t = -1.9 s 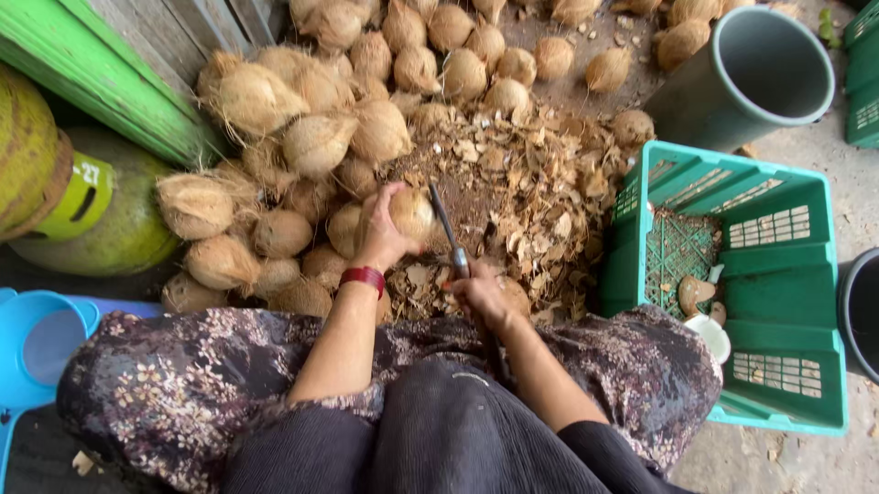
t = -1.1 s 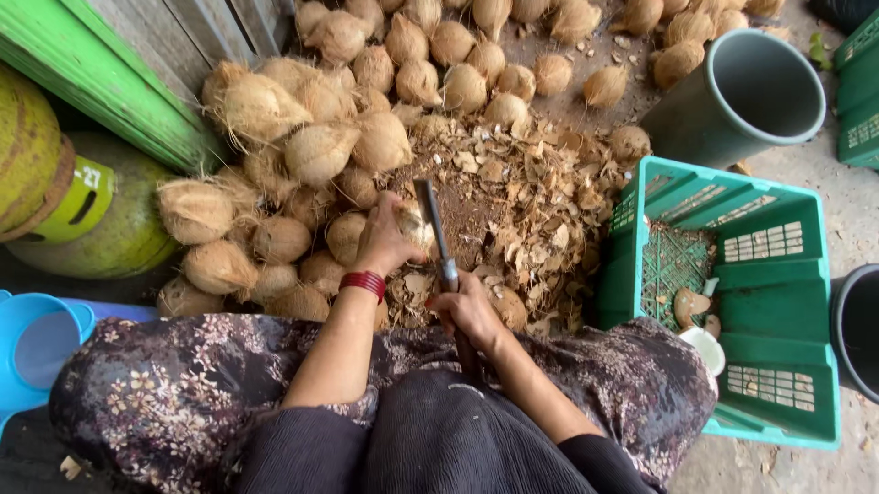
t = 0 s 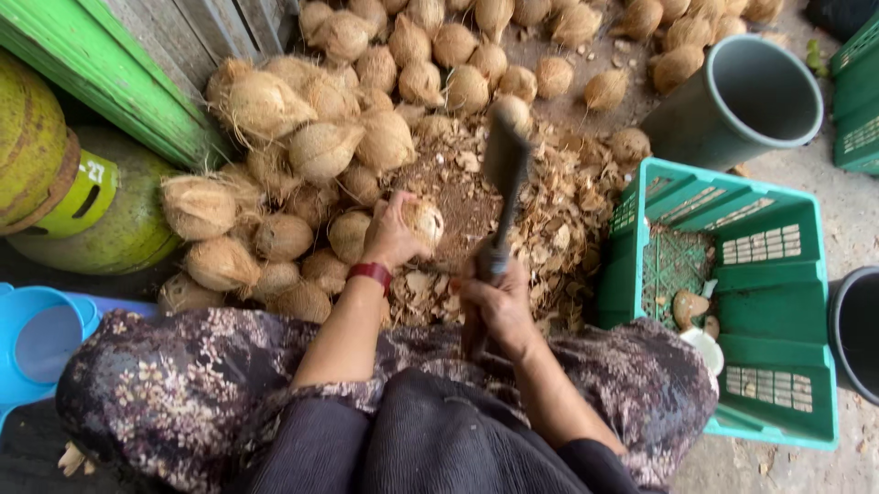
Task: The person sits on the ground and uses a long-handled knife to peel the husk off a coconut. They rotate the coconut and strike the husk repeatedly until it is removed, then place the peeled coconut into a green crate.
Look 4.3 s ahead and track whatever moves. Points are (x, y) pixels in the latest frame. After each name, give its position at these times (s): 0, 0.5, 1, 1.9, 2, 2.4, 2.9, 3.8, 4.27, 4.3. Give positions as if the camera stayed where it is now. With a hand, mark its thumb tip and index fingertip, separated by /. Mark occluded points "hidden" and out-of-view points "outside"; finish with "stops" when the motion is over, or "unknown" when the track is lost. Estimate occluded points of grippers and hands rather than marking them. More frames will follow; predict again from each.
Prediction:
long-handled knife: (496, 233) (478, 233) (485, 231) (446, 267) (459, 260) (451, 262) (458, 259) stops
right hand: (459, 281)/(469, 276) (445, 277)/(459, 284) (443, 272)/(451, 276) (437, 301)/(441, 292) (440, 292)/(444, 290) (435, 296)/(442, 290) (441, 293)/(445, 289) (445, 286)/(449, 281) (445, 292)/(448, 291) (446, 292)/(449, 291)

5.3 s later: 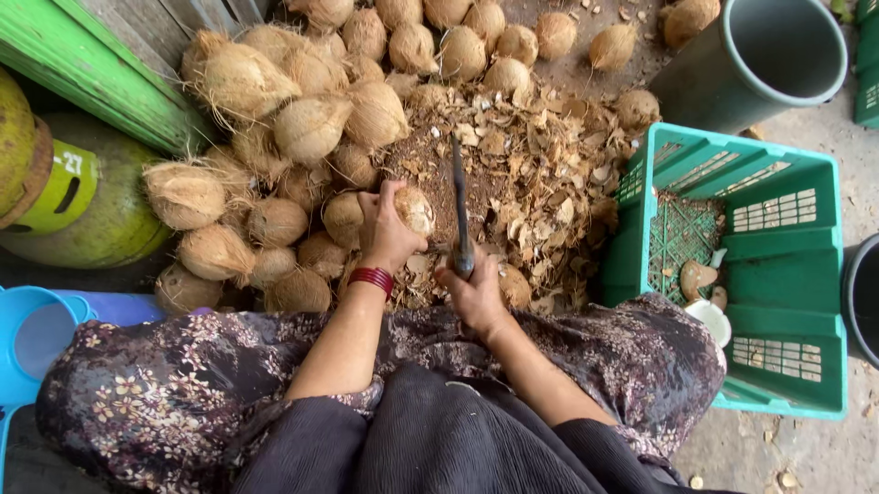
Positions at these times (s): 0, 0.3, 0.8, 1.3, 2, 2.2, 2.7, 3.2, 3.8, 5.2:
long-handled knife: (463, 243) (454, 253) (452, 251) (453, 246) (447, 249) (447, 243) (463, 238) (452, 249) (443, 248) (454, 248)
right hand: (443, 273)/(448, 266) (442, 289)/(446, 284) (440, 287)/(444, 283) (440, 285)/(445, 282) (431, 282)/(434, 276) (440, 273)/(439, 263) (444, 274)/(453, 272) (439, 276)/(444, 273) (441, 277)/(430, 262) (435, 280)/(437, 274)

